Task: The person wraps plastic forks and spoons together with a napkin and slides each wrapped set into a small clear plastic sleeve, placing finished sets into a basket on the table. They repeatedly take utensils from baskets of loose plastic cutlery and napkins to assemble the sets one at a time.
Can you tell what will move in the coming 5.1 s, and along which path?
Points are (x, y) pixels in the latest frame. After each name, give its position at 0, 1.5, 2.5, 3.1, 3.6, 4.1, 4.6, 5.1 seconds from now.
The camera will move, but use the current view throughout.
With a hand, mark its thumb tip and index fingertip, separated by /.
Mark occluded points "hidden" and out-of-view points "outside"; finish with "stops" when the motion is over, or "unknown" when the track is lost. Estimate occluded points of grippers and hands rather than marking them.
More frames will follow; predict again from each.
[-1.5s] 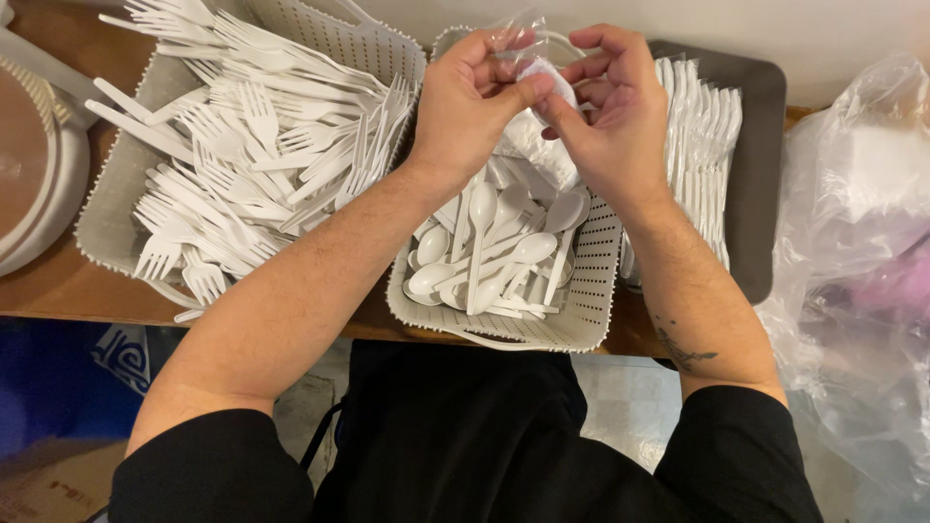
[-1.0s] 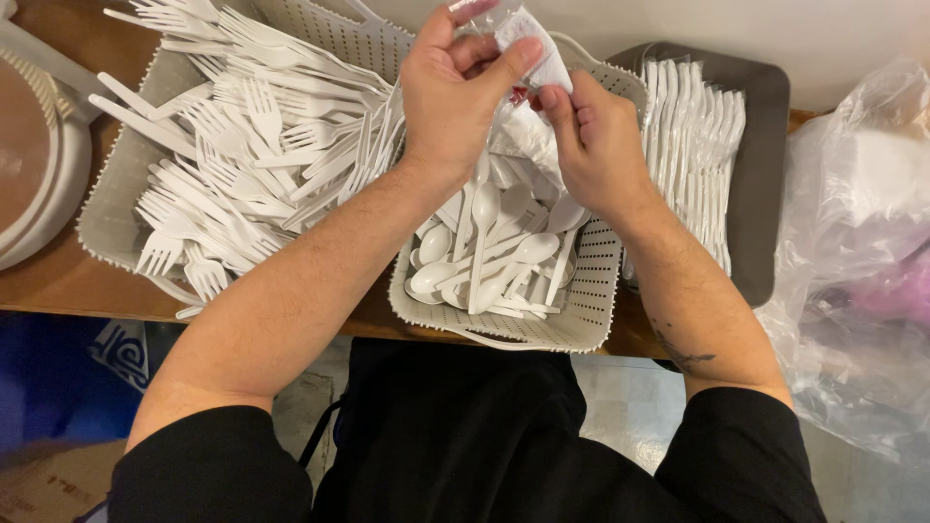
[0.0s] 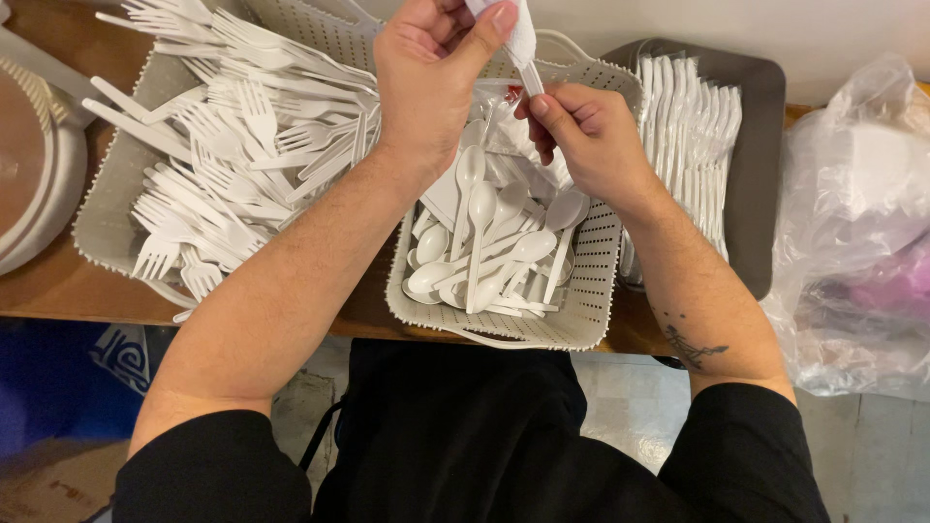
napkin-wrapped cutlery set in clear plastic sleeve: (527, 67) (534, 54) (514, 14) (681, 22) (650, 41) (646, 54) (613, 76) (460, 57)
left hand: (502, 14)/outside (523, 36)/(534, 40) (514, 67)/(514, 70) (535, 126)/(534, 128) (540, 130)/(534, 88) (490, 79)/(489, 92) (509, 75)/(538, 50) outside
right hand: (537, 100)/(521, 119) (532, 113)/(517, 125) (520, 125)/(528, 87) (718, 6)/(656, 9) (650, 22)/(595, 31) (673, 31)/(633, 35) (617, 74)/(594, 107) (545, 150)/(540, 186)

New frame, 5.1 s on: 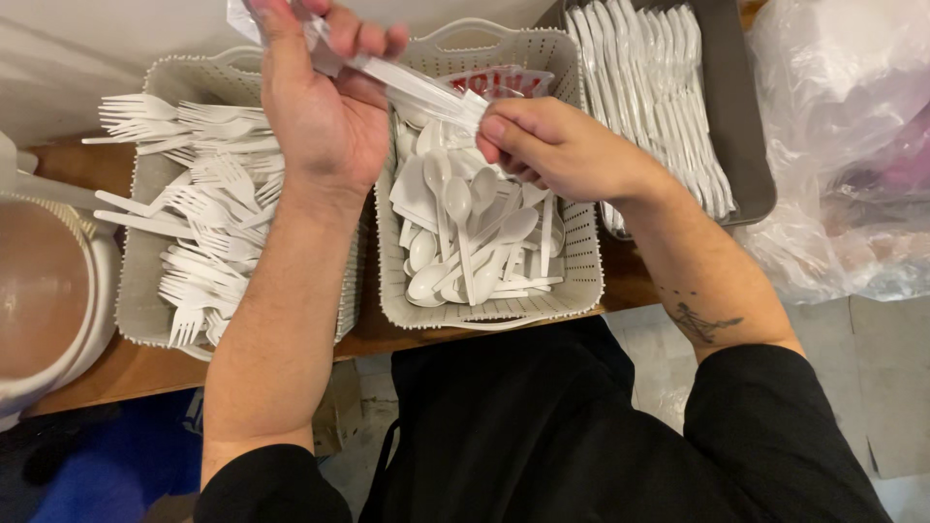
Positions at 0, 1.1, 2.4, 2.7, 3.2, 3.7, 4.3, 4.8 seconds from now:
napkin-wrapped cutlery set in clear plastic sleeve: (375, 68) (491, 211) (367, 188) (400, 178) (475, 152) (442, 141) (408, 145) (473, 88)
left hand: (251, 0)/(323, 20) (520, 205)/(526, 226) (310, 173)/(378, 160) (398, 200)/(428, 199) (504, 192)/(528, 180) (506, 202)/(509, 194) (492, 214)/(486, 186) (527, 203)/(519, 184)
right hand: (486, 126)/(494, 162) (508, 232)/(501, 200) (470, 264)/(483, 269) (505, 263)/(499, 294) (544, 234)/(526, 255) (546, 232)/(522, 237) (528, 233)/(507, 244) (552, 223)/(534, 238)

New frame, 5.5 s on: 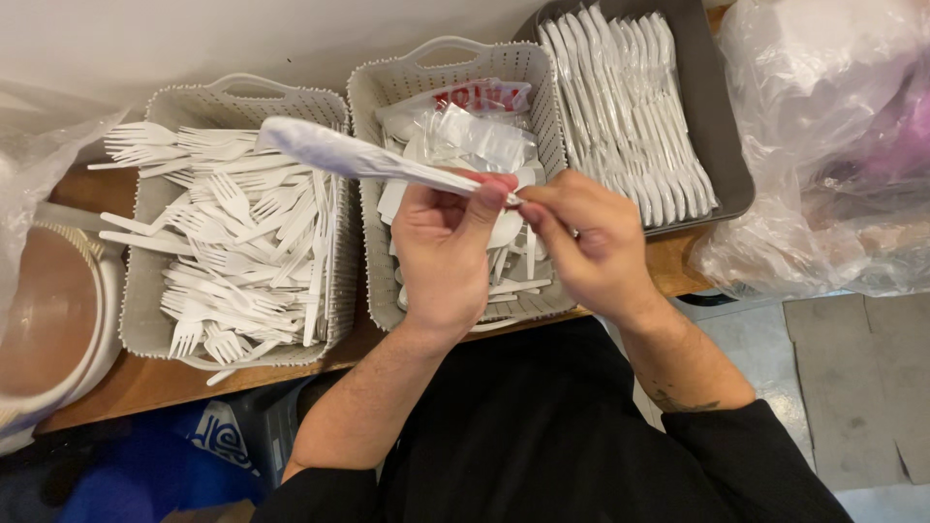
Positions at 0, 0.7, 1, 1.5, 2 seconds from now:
napkin-wrapped cutlery set in clear plastic sleeve: (389, 166) (402, 224) (392, 207) (546, 153) (510, 185)
left hand: (495, 185)/(488, 178) (510, 214)/(502, 202) (494, 208)/(486, 197) (511, 229)/(511, 231) (514, 200)/(519, 151)
right hand: (531, 212)/(521, 208) (552, 172)/(530, 172) (563, 182)/(565, 168) (499, 273)/(494, 268) (521, 219)/(523, 211)

